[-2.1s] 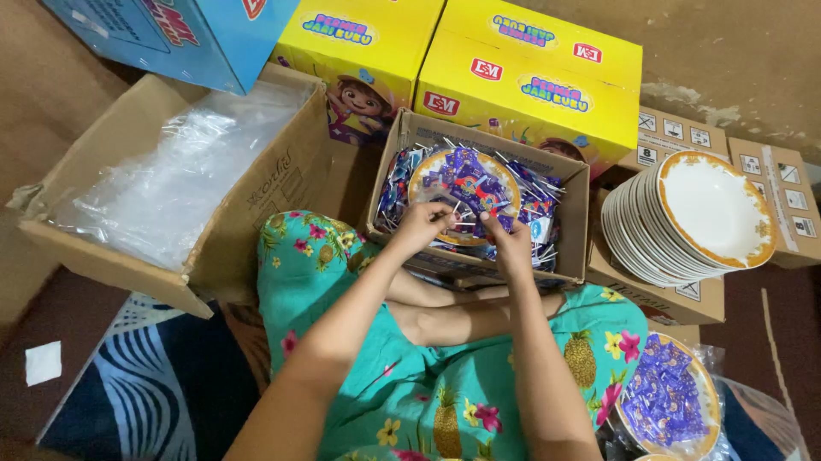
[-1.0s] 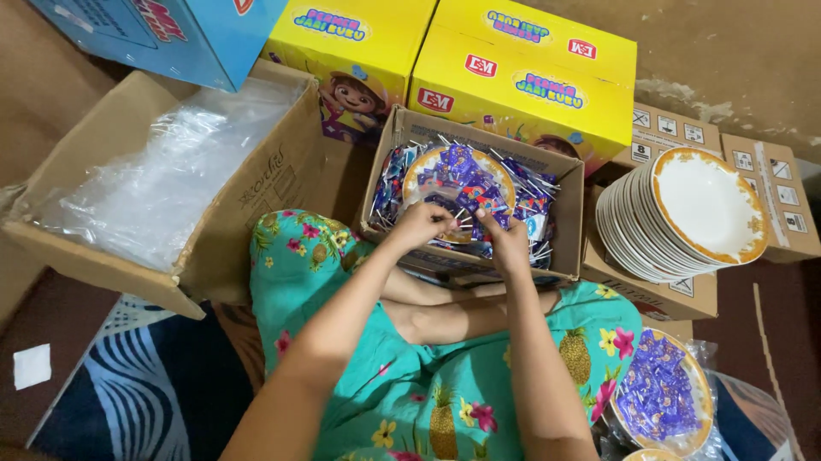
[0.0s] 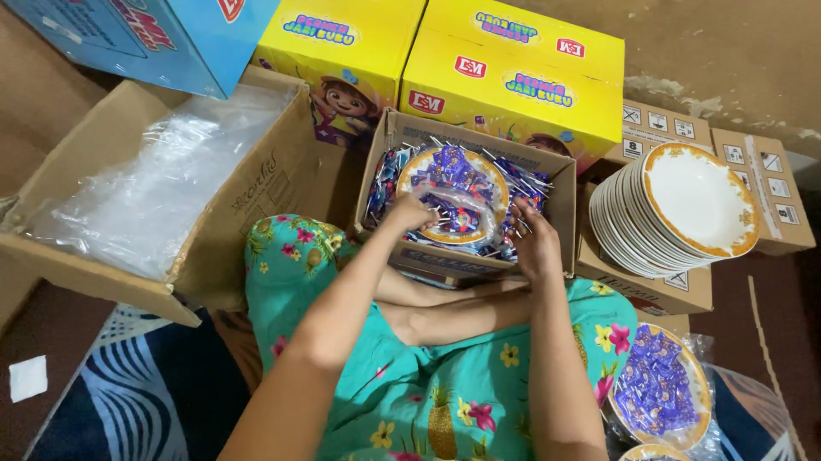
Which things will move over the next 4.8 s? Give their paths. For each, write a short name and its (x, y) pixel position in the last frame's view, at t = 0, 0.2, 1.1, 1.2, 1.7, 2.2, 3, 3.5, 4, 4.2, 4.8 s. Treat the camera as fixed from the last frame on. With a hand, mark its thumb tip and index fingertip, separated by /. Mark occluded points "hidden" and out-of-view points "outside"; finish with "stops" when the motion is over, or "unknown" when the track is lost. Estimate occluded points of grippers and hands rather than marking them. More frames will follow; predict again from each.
bunch of purple-wrapped lollipops: hidden hidden hidden hidden hidden hidden (407, 176) (447, 200) (456, 205) (458, 208) (392, 157)
left hand: (443, 219)/(440, 224) (450, 210)/(443, 208) (388, 199)/(391, 202) (391, 206)/(389, 207) (388, 205)/(389, 210) (389, 193)/(391, 190) (397, 175)/(396, 166) (432, 203)/(431, 194) (430, 210)/(429, 203) (433, 212)/(431, 206) (390, 178)/(395, 170)
right hand: (525, 211)/(516, 200) (526, 211)/(517, 200) (524, 219)/(525, 210) (522, 223)/(517, 211) (499, 238)/(507, 225) (512, 228)/(516, 227) (518, 222)/(523, 218) (480, 209)/(477, 213) (467, 225)/(466, 225) (463, 238)/(463, 234) (526, 208)/(522, 208)

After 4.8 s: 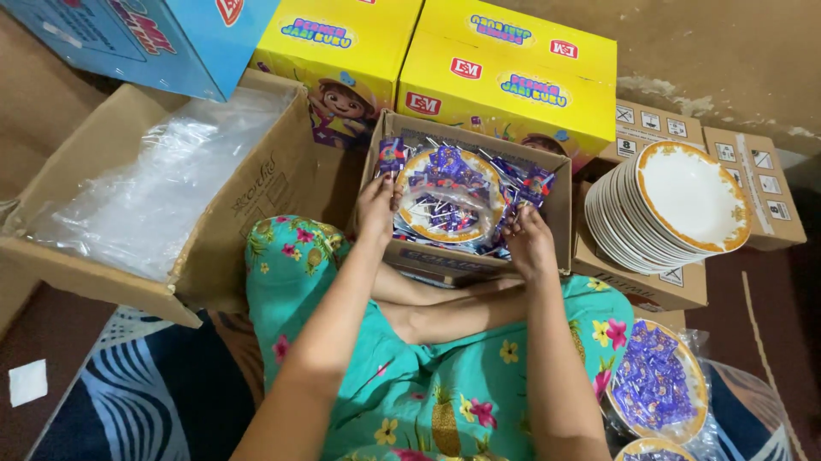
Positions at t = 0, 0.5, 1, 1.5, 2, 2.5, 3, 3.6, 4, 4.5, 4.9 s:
bunch of purple-wrapped lollipops: (390, 159) (411, 167) (469, 191) (471, 193) (470, 194) (469, 198) (465, 189) (474, 191) (474, 195) (469, 196) (457, 217)
left hand: (389, 180)/(393, 172) (417, 195)/(419, 188) (454, 213)/(459, 205) (453, 220)/(456, 213) (453, 227)/(459, 217) (450, 228)/(462, 221) (445, 217)/(453, 210) (443, 215)/(452, 211) (447, 217)/(455, 211) (445, 218)/(454, 213) (425, 229)/(433, 230)
right hand: (523, 208)/(519, 207) (501, 206)/(499, 207) (473, 212)/(477, 212) (469, 217)/(475, 224) (469, 217)/(477, 229) (468, 218)/(474, 229) (481, 213)/(502, 185) (486, 212)/(497, 203) (472, 211)/(479, 215) (473, 215)/(481, 213) (517, 202)/(513, 196)

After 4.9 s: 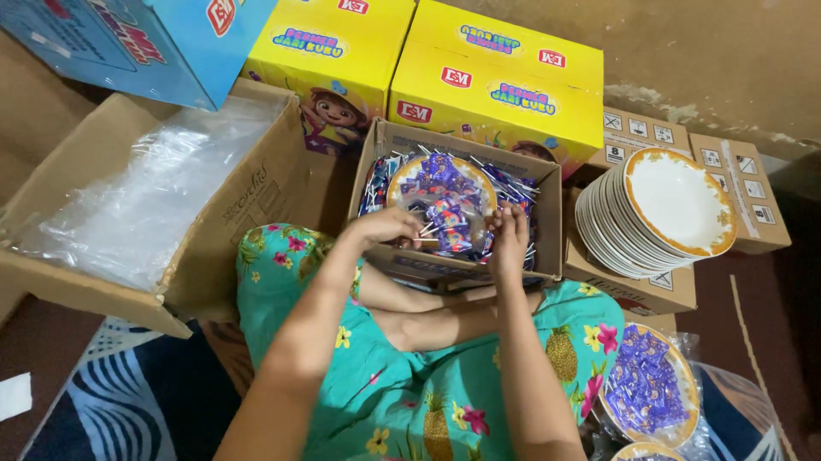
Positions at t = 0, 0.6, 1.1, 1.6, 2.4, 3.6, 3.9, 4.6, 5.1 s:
gold-rimmed plate of candy in clear plastic bag: (441, 200) (441, 200) (441, 200) (441, 200) (441, 200) (463, 205) (454, 203) stops
left hand: (417, 236)/(425, 237) (432, 241)/(439, 236) (423, 232)/(424, 228) (425, 220)/(436, 226) (391, 195)/(392, 193) (401, 231)/(418, 202) (390, 230)/(399, 204) (392, 213)/(398, 205) (397, 232)/(394, 216)
right hand: (508, 209)/(503, 203) (503, 212)/(497, 205) (501, 211)/(492, 206) (498, 213)/(488, 209) (527, 216)/(524, 211) (494, 252)/(502, 243) (503, 250)/(503, 245) (541, 224)/(542, 224) (537, 223)/(535, 216)

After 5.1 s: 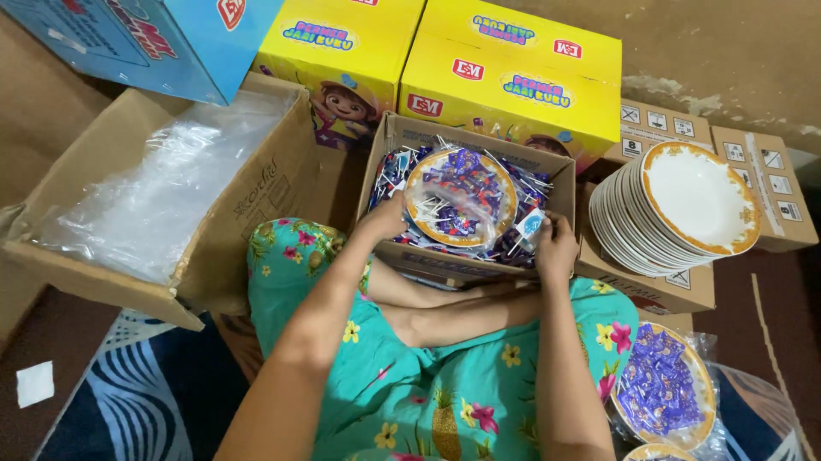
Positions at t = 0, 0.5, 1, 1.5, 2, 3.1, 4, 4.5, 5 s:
bunch of purple-wrapped lollipops: hidden hidden (393, 188) (396, 186) (419, 196) (437, 174) (442, 182) (462, 206) (474, 200)
lollipops in blue, white and purple wrappers: (530, 225) (527, 226) (527, 229) (524, 229) (531, 229) (484, 222) (450, 242) (482, 226) (494, 217)
left hand: (406, 227)/(403, 211) (407, 236)/(403, 208) (391, 191)/(381, 167) (404, 196)/(402, 197) (411, 213)/(412, 196) (439, 208)/(443, 193) (446, 207)/(446, 199) (447, 218)/(452, 210) (449, 222)/(455, 214)
right hand: (549, 219)/(547, 212) (545, 220)/(549, 209) (540, 218)/(540, 211) (537, 225)/(542, 222) (543, 223)/(548, 218) (491, 207)/(495, 202) (447, 229)/(445, 201) (477, 210)/(480, 200) (499, 201)/(502, 209)

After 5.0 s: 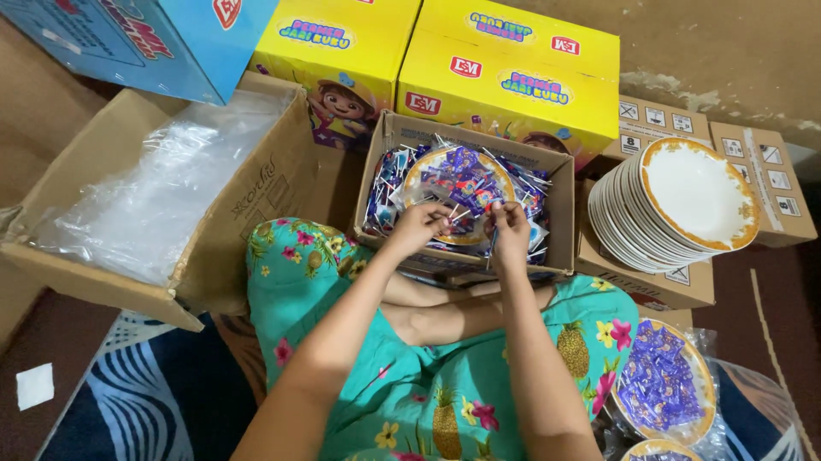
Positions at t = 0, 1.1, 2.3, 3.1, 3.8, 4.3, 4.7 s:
bunch of purple-wrapped lollipops: (472, 199) (460, 187) (465, 195) (460, 213) stops
lollipops in blue, white and purple wrappers: (493, 215) (478, 231) (483, 208) hidden hidden hidden hidden
left hand: (447, 222)/(453, 213) (443, 215)/(446, 201) (446, 216)/(450, 201) (431, 228)/(436, 218) (425, 210)/(430, 203) (440, 221)/(447, 217) (458, 240)/(459, 232)
right hand: (497, 200)/(501, 207) (487, 208)/(487, 195) (489, 204)/(488, 194) (515, 202)/(515, 196) (514, 214)/(515, 208) (520, 215)/(518, 208) (548, 222)/(547, 213)

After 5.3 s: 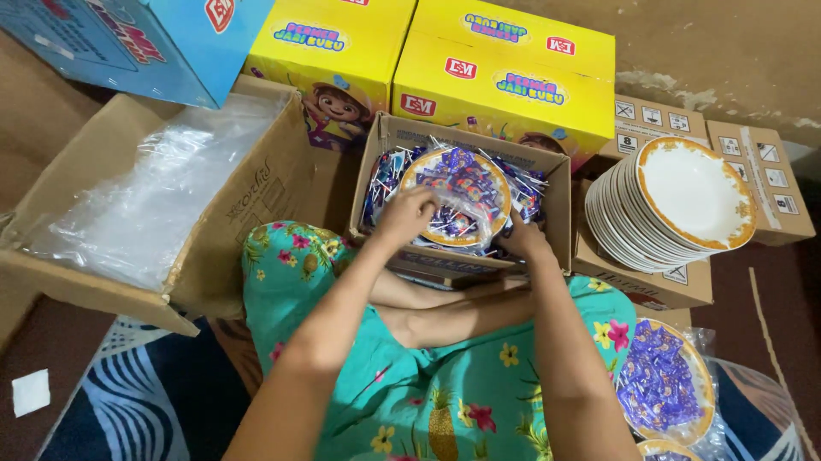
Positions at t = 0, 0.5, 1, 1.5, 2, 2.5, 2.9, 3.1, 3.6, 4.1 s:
bunch of purple-wrapped lollipops: hidden hidden hidden (384, 190) (396, 185) (441, 191) (462, 205) stops
left hand: (430, 207)/(439, 211) (385, 208)/(385, 196) (379, 214)/(389, 206) (381, 196)/(382, 176) (394, 192)/(406, 187) (431, 211)/(438, 192) (448, 228)/(449, 199) (451, 225)/(451, 219) (445, 230)/(450, 226) (443, 223)/(442, 217)
right hand: (493, 238)/(509, 207) (506, 232)/(516, 222) (493, 244)/(507, 217) (509, 224)/(512, 219) (529, 209)/(535, 196) (495, 203)/(491, 197) (476, 202)/(479, 213) (480, 203)/(483, 213) (480, 205)/(477, 205) (480, 207)/(492, 188)

